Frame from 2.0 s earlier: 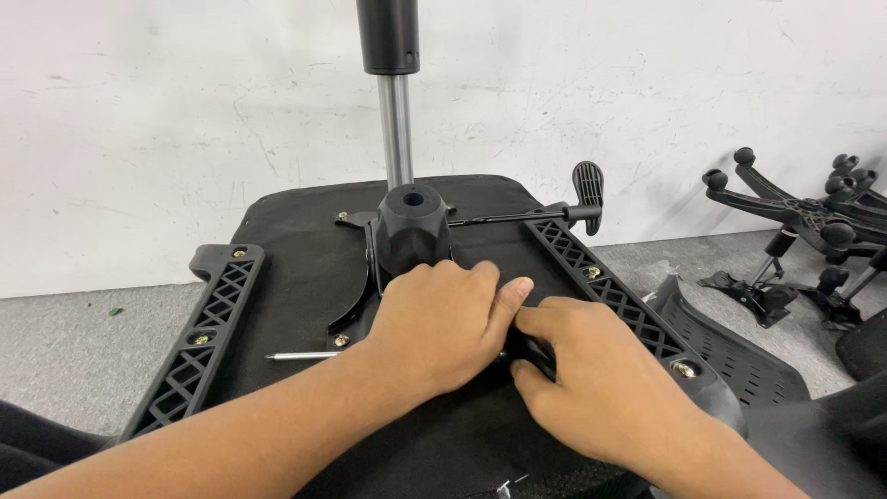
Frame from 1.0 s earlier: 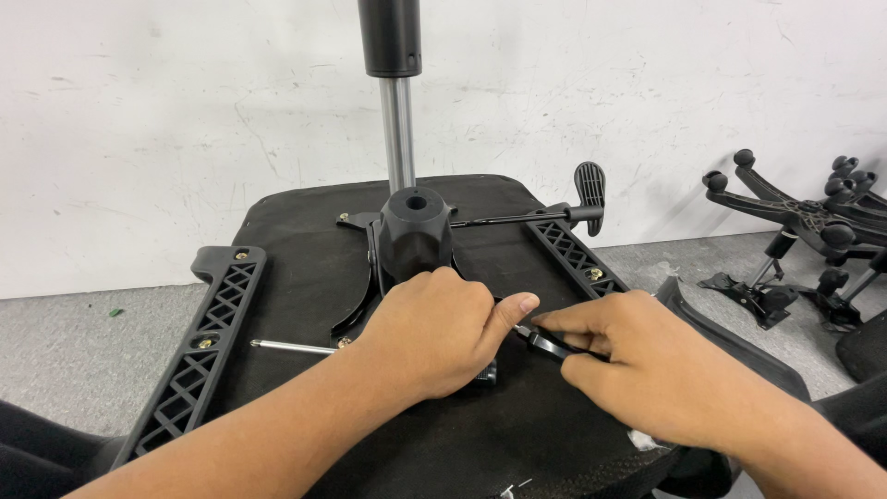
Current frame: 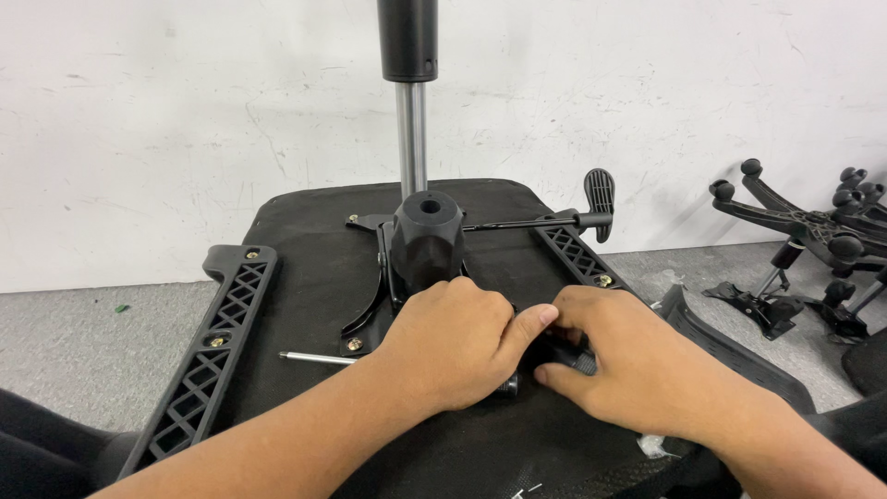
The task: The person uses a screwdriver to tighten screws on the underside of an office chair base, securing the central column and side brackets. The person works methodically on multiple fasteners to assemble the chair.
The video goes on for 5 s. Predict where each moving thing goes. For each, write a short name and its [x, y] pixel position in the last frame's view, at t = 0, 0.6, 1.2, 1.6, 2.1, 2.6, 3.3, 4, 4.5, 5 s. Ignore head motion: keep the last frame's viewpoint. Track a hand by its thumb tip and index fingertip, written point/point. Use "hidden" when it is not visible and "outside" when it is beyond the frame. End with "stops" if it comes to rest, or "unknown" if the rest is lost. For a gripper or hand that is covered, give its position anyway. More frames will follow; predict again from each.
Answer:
black-handled screwdriver: [349, 360] [351, 359] [349, 356] [344, 352] [571, 287] [644, 210] [682, 179] [685, 179] [676, 181] [649, 172]
chair lever with rounded black grip: [571, 358] [534, 352] [550, 402] [536, 398] stops
left hand: [548, 310]/[480, 365] [538, 294]/[479, 357] [537, 282]/[480, 354] [539, 268]/[496, 343] [589, 191]/[547, 264] [621, 267]/[573, 245] [609, 288]/[594, 272] [606, 286]/[597, 278] stops
right hand: [543, 377]/[550, 341] [527, 343]/[526, 322] [515, 314]/[505, 304] [523, 365]/[519, 322] [565, 317]/[561, 272] [678, 187]/[688, 159] [716, 126]/[730, 104] [717, 126]/[731, 105] [705, 129]/[713, 109] [678, 129]/[664, 71]

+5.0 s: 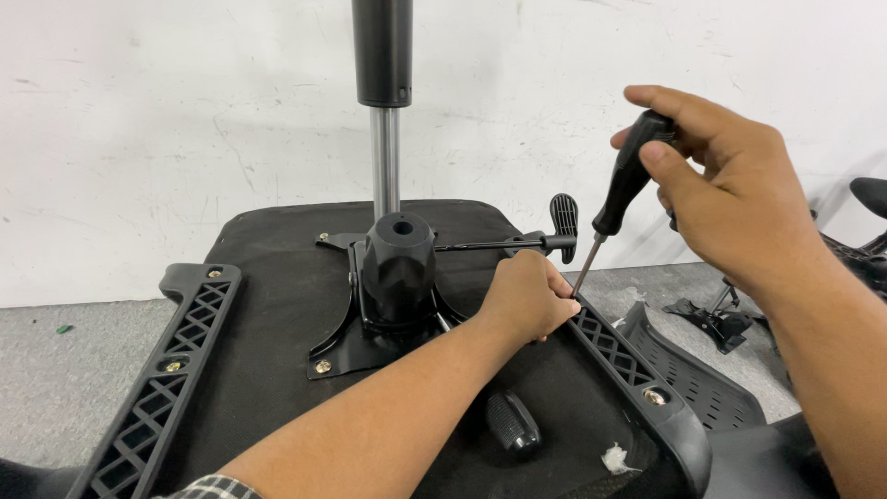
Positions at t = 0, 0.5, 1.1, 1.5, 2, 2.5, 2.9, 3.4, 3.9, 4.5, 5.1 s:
right hand: [646, 158]/[633, 104] [605, 158]/[612, 108] [630, 154]/[622, 111] [644, 152]/[637, 109] [629, 151]/[630, 111] [621, 140]/[626, 100] [627, 146]/[625, 108] [614, 141]/[622, 104] [606, 149]/[620, 102] [670, 157]/[667, 116] [644, 138]/[641, 103]

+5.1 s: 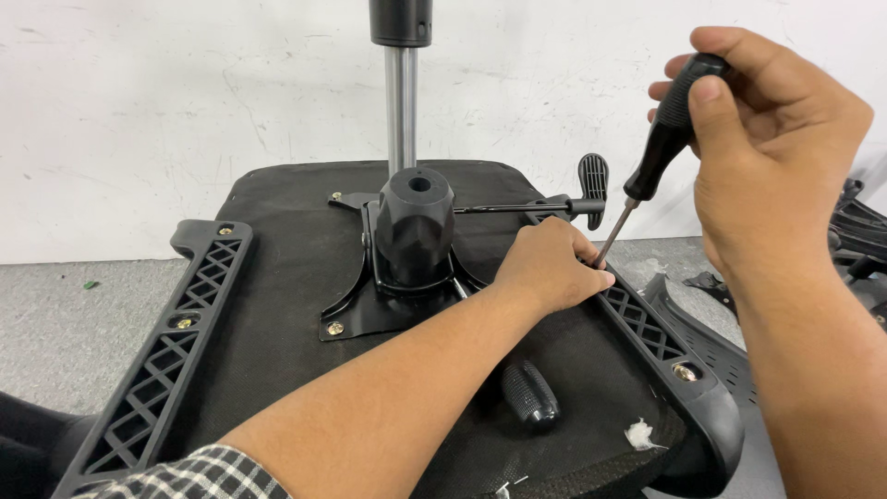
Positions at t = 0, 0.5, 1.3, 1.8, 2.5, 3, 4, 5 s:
black-handled screwdriver: [653, 162] [651, 159] [641, 160] [645, 160] [647, 163] [627, 165] [629, 158] [642, 165]
left hand: [609, 280]/[599, 274] [609, 280]/[600, 274] [608, 281]/[600, 273] [625, 293]/[594, 274] stops
right hand: [698, 84]/[698, 42] [671, 93]/[679, 45] [650, 94]/[665, 40] [652, 90]/[668, 41] [689, 93]/[687, 47] [656, 100]/[661, 43] [642, 117]/[653, 48] [664, 82]/[657, 49]

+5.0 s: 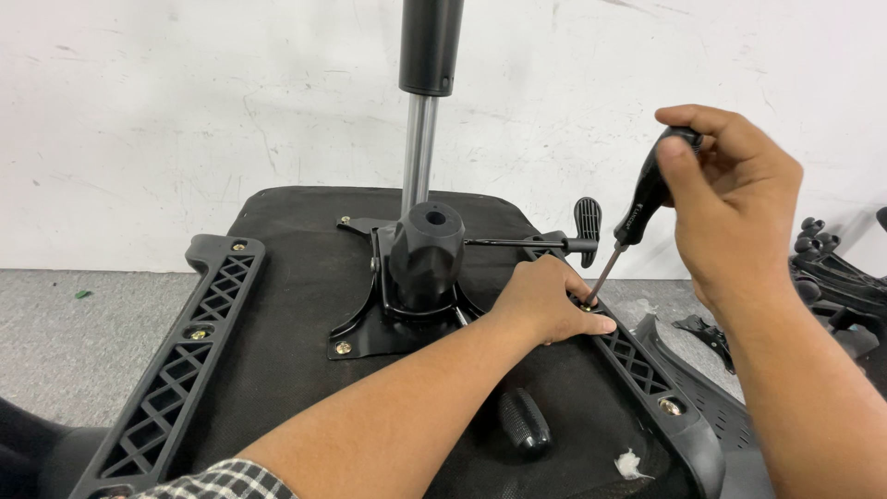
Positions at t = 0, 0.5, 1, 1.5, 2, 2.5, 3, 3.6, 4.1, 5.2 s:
right hand: [659, 143]/[654, 114] [679, 158]/[676, 119] [682, 152]/[674, 121] [643, 144]/[651, 104] [645, 146]/[653, 115] [637, 157]/[646, 120] [637, 150]/[649, 109] [650, 152]/[639, 120] [653, 147]/[644, 115] [651, 155]/[652, 111]

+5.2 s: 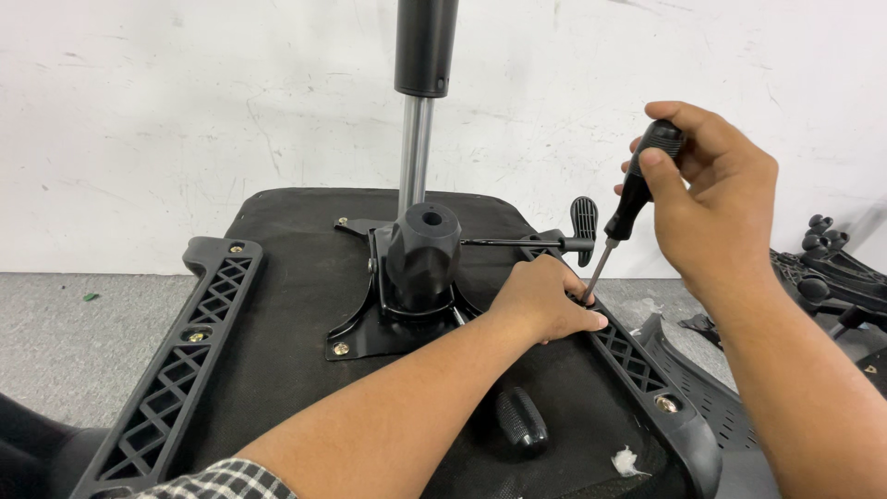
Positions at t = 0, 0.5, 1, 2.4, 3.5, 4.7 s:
black-handled screwdriver: [628, 208] [612, 209] [605, 211] [628, 210] [621, 208] [632, 212]
right hand: [645, 155]/[646, 112] [598, 158]/[614, 111] [603, 156]/[611, 108] [636, 151]/[645, 112] [629, 160]/[637, 113] [665, 134]/[656, 107]

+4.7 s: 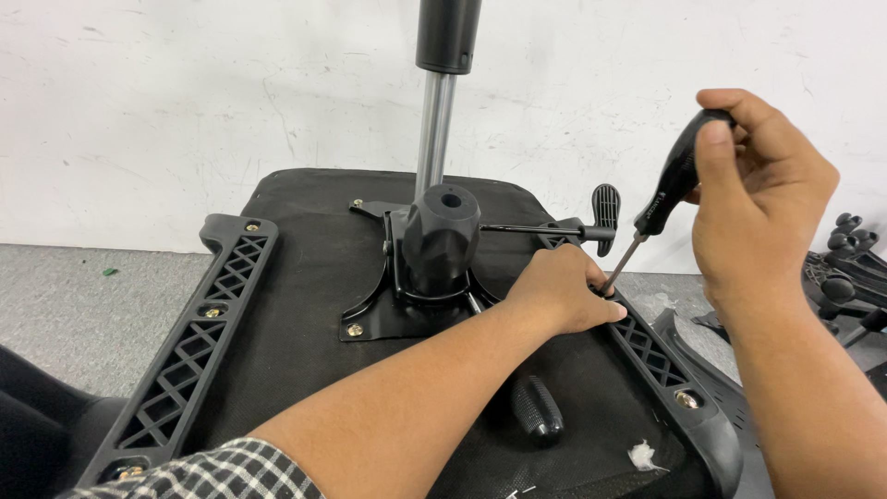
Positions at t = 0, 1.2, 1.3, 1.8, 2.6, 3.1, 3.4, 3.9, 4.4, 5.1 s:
right hand: [706, 120]/[698, 91] [700, 133]/[697, 95] [693, 135]/[697, 96] [686, 138]/[690, 102] [671, 136]/[685, 134] [654, 129]/[726, 154] [681, 134]/[674, 143] [672, 162]/[653, 178] [658, 149]/[675, 168] [682, 152]/[645, 156]

